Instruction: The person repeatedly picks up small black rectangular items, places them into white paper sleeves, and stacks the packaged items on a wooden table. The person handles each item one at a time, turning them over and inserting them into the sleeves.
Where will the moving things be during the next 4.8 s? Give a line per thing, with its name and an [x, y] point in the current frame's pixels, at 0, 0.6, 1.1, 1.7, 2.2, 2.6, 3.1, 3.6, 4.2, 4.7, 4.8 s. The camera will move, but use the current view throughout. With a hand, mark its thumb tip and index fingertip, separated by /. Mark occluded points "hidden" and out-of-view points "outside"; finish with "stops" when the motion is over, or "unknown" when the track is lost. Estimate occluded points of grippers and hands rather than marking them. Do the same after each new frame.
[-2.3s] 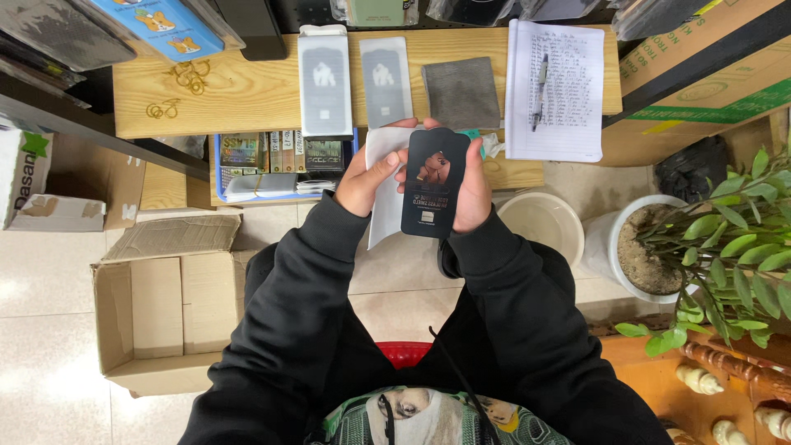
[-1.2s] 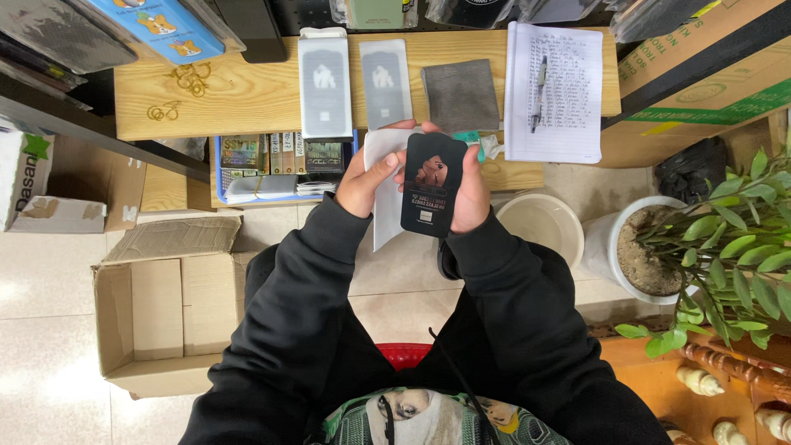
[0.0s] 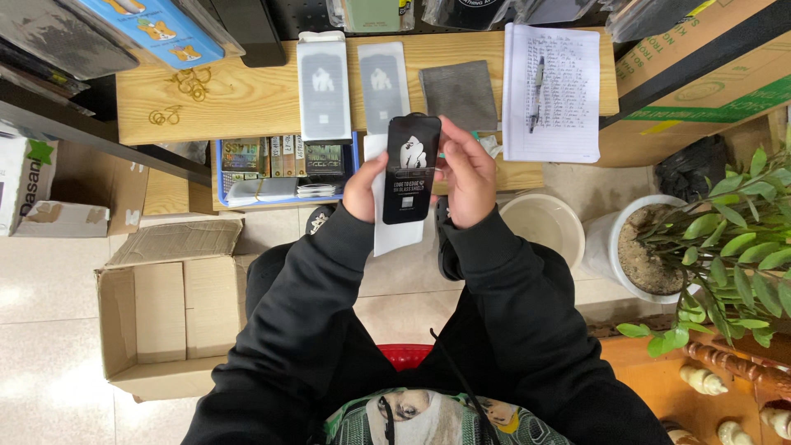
black screen protector: [410, 169] [410, 173] [409, 174] [410, 174] [409, 174] [421, 184] [449, 180] [503, 154] [477, 157] [469, 156] [468, 157]
white paper sleeve: [383, 210] [381, 213] [381, 213] [381, 214] [381, 217] [391, 230] [410, 221] [418, 224] [421, 235] stops
left hand: [392, 153]/[424, 154] [385, 158]/[424, 163] [384, 159]/[422, 162] [381, 158]/[422, 159] [387, 156]/[427, 159] [400, 163]/[440, 173] [425, 175]/[435, 183] [437, 217]/[436, 216] [446, 228]/[447, 213] [452, 225]/[441, 209] [452, 223]/[443, 208]
right hand: [448, 152]/[445, 125] [445, 165]/[447, 137] [445, 167]/[446, 139] [443, 164]/[445, 136] [442, 163]/[446, 132] [461, 156]/[450, 122] [500, 132]/[449, 113] [568, 116]/[519, 88] [535, 120]/[485, 96] [525, 122]/[478, 97] [524, 124]/[476, 99]

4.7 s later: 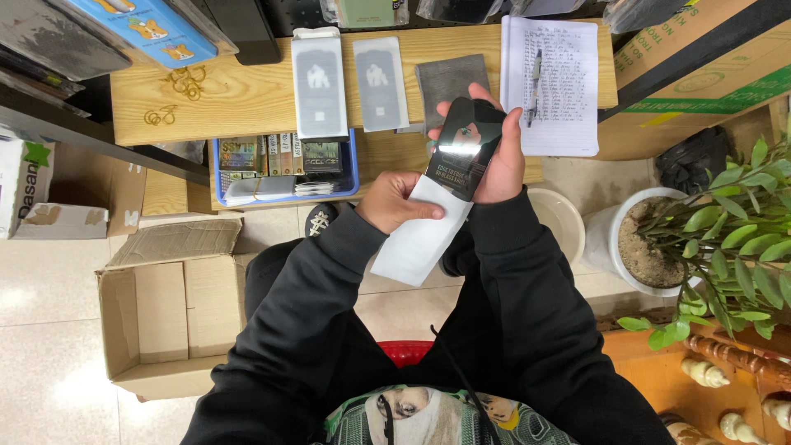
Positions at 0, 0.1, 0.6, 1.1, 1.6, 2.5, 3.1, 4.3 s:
black screen protector: [465, 151] [463, 153] [424, 157] [406, 195] [389, 176] [417, 163] [422, 188] [345, 151]
white paper sleeve: [421, 231] [421, 233] [416, 204] [406, 192] [389, 173] [417, 162] [422, 186] [343, 150]
left hand: [449, 221]/[438, 205] [449, 219]/[440, 204] [429, 178]/[421, 175] [422, 167]/[410, 168] [388, 144]/[376, 143] [412, 160]/[402, 169] [421, 163]/[416, 169] [297, 108]/[315, 117]
right hand: [521, 116]/[472, 91] [520, 117]/[471, 93] [457, 134]/[428, 127] [418, 166]/[417, 154] [391, 198]/[393, 190] [415, 153]/[412, 167] [427, 150]/[436, 165] [386, 197]/[395, 214]

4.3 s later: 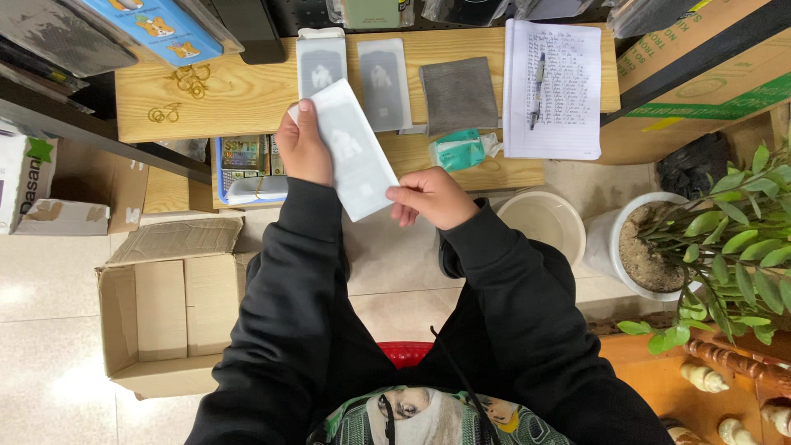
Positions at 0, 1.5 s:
black screen protector: [347, 151] [324, 83]
white paper sleeve: [346, 150] [324, 83]
left hand: [300, 108]/[319, 117] [313, 119]/[303, 123]
right hand: [388, 198]/[396, 214] [409, 179]/[409, 184]

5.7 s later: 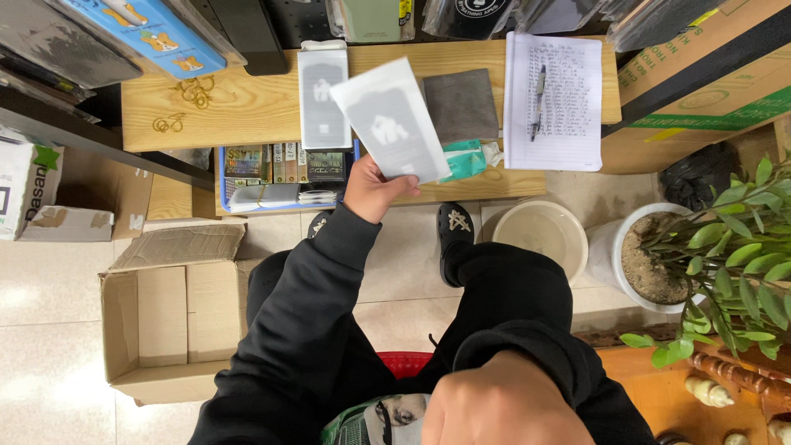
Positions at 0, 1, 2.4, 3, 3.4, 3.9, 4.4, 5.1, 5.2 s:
black screen protector: [391, 125] [369, 162] [459, 156] [472, 160] [435, 187] [410, 188] [402, 179] [355, 153] [349, 149]
white paper sleeve: [389, 122] [368, 160] [437, 233] [433, 235] [406, 242] [391, 205] [379, 193] [331, 156] [324, 153]
left hand: [418, 185]/[414, 164] [338, 124]/[355, 118] [443, 224]/[462, 201] [428, 200]/[464, 203] [406, 170]/[467, 198] [382, 150]/[444, 178] [377, 152]/[425, 162] [321, 130]/[377, 123] [313, 127]/[368, 116]
right hand: outside/[528, 441] [377, 214]/[379, 218] [500, 136]/[450, 117] [536, 108]/[484, 96] [481, 130]/[441, 121] [465, 122]/[464, 127] [426, 163]/[425, 117] [366, 239]/[341, 206] [360, 247]/[335, 218]

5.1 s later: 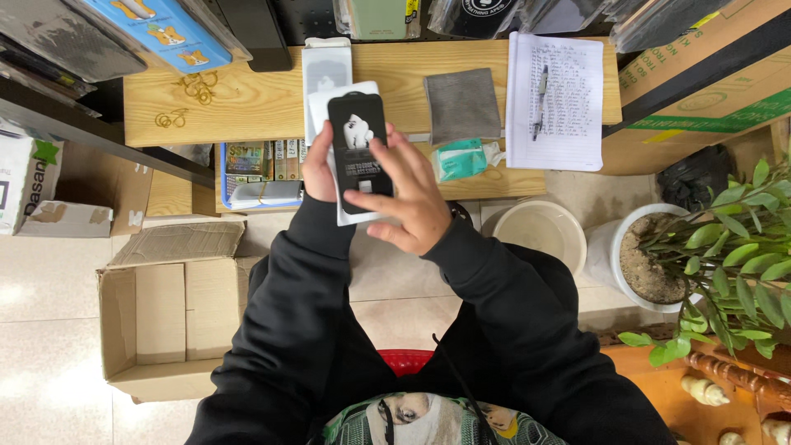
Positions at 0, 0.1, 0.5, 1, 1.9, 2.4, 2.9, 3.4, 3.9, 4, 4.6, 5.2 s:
black screen protector: [360, 152] [353, 147] [384, 168] [389, 166] [407, 188] [406, 187] [400, 173] [362, 148] [330, 138] [328, 136] [351, 141] [338, 140]
white paper sleeve: [336, 155] [328, 151] [363, 168] [365, 166] [393, 183] [392, 182] [374, 162] [338, 148] [311, 141] [308, 141] [332, 156] [329, 162]
left hand: [326, 129]/[382, 122] [318, 125]/[373, 115] [360, 131]/[409, 135] [363, 140]/[406, 132] [392, 154]/[432, 166] [387, 153]/[419, 147] [372, 148]/[420, 143] [327, 125]/[377, 117] [293, 118]/[340, 101] [288, 120]/[334, 100] [305, 122]/[359, 109] [291, 122]/[345, 108]
right hand: [371, 237]/[346, 204] [365, 245]/[340, 216] [390, 210]/[368, 178] [405, 209]/[387, 160] [426, 179]/[405, 135] [419, 181]/[406, 126] [429, 168]/[428, 112] [398, 202]/[387, 148] [392, 237]/[371, 191] [391, 237]/[369, 192] [382, 242]/[360, 195] [397, 224]/[380, 179]

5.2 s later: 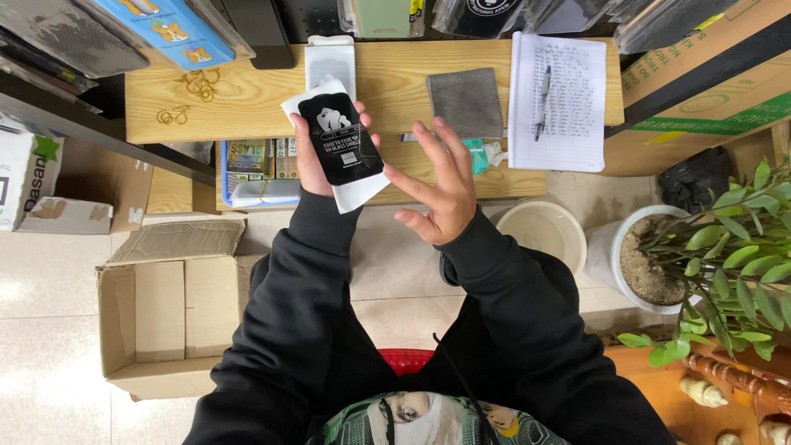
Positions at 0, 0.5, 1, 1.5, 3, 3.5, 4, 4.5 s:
black screen protector: [341, 138] [359, 142] [385, 159] [415, 192] [437, 181] stops
white paper sleeve: [331, 161] [341, 151] [367, 155] [400, 179] [389, 164] stops
left hand: [294, 121]/[348, 107] [323, 122]/[362, 113] [377, 137]/[373, 100] [430, 188]/[419, 128] [408, 158]/[408, 141] [406, 157]/[409, 145] [403, 155]/[407, 148] [404, 150]/[409, 143]
right hand: [400, 224]/[384, 178] [384, 242]/[367, 201] [402, 221]/[377, 190] [430, 177]/[418, 137] [478, 146]/[435, 121] [478, 144]/[434, 118] [477, 139]/[435, 115] [477, 137]/[438, 113]

